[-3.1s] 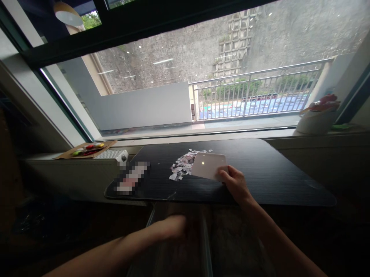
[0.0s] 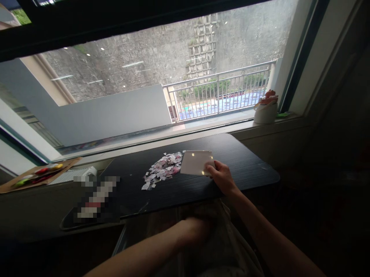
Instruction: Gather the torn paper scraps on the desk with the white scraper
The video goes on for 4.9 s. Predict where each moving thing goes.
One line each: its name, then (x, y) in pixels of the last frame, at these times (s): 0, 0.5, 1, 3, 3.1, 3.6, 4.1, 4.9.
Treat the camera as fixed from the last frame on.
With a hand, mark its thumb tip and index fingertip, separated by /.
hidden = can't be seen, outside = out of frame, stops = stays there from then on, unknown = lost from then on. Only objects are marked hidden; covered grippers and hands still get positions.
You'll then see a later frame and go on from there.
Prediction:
left hand: (206, 248)/(209, 251) (192, 224)/(202, 228) (155, 236)/(164, 240) (206, 225)/(205, 223) (205, 229)/(205, 226) (207, 230)/(209, 236) (159, 227)/(162, 238) unknown

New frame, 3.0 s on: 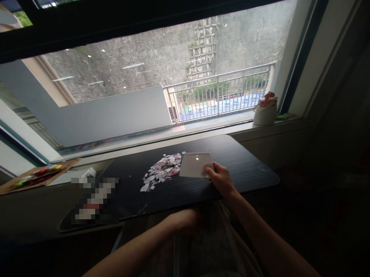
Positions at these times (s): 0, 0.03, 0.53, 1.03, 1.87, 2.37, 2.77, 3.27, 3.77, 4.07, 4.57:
white plastic scraper: (195, 165) (195, 165) (196, 165) (195, 165) (196, 165) (195, 165) (196, 165) (198, 166) (197, 162) (179, 163) (186, 169)
left hand: (206, 228)/(204, 226) (204, 232)/(204, 229) (206, 233)/(208, 239) (157, 230)/(160, 242) unknown
right hand: (205, 167)/(204, 170) (205, 167)/(204, 170) (205, 167)/(204, 170) (205, 168)/(204, 170) (206, 166)/(205, 170) (206, 167)/(205, 170) (206, 167)/(204, 170) (206, 168)/(206, 169) (204, 165)/(204, 165) (188, 164)/(188, 167) (196, 167)/(196, 169)

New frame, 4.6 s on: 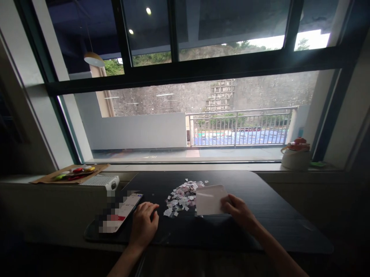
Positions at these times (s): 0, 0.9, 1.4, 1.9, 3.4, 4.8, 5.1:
white plastic scraper: (211, 200) (221, 199) (218, 222) hidden (228, 206) (239, 224) (237, 227)
small torn paper scrap: hidden hidden hidden hidden (209, 213) (222, 244) hidden
right hand: (222, 201)/(222, 204) (233, 203)/(232, 206) (229, 235)/(231, 241) unknown

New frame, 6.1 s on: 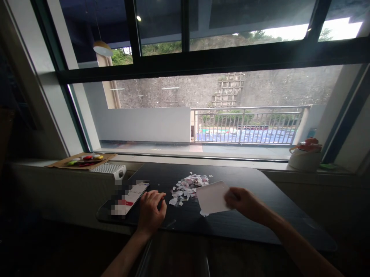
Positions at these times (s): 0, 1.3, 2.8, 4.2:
white plastic scraper: (213, 199) (236, 210) (236, 216) (213, 198)
small torn paper scrap: (202, 213) (203, 224) hidden hidden
small torn paper scrap: (206, 215) (214, 225) hidden hidden
right hand: (225, 198)/(228, 204) (247, 211)/(248, 212) (249, 217)/(246, 217) (223, 208)/(221, 209)

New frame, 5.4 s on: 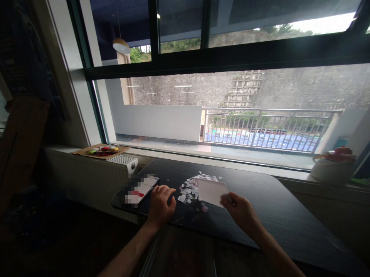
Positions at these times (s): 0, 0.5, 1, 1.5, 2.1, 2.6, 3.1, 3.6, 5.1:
white plastic scraper: (213, 193) (220, 203) (224, 208) (215, 216) (213, 210) (208, 215) (219, 208) (226, 195) (251, 204)
right hand: (223, 200)/(223, 204) (229, 211)/(230, 216) (238, 214)/(236, 217) (226, 221)/(224, 223) (221, 215)/(220, 213) (217, 219)/(215, 220) (230, 213)/(230, 214) (233, 203)/(233, 206) (265, 214)/(269, 221)

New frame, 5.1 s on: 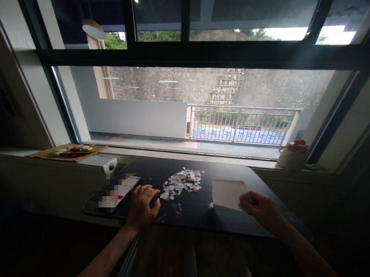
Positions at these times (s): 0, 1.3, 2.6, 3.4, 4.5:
white plastic scraper: (229, 194) (238, 198) (245, 210) (240, 198) (246, 213)
small torn paper scrap: (211, 205) (216, 209) (222, 215) (216, 206) (224, 223)
left hand: (157, 199)/(161, 194) (157, 199)/(160, 193) (157, 199)/(159, 193) (165, 198)/(170, 191) (170, 195)/(172, 188)
right hand: (241, 201)/(244, 207) (251, 205)/(252, 211) (257, 216)/(258, 222) (250, 204)/(252, 210) (259, 221)/(259, 223)

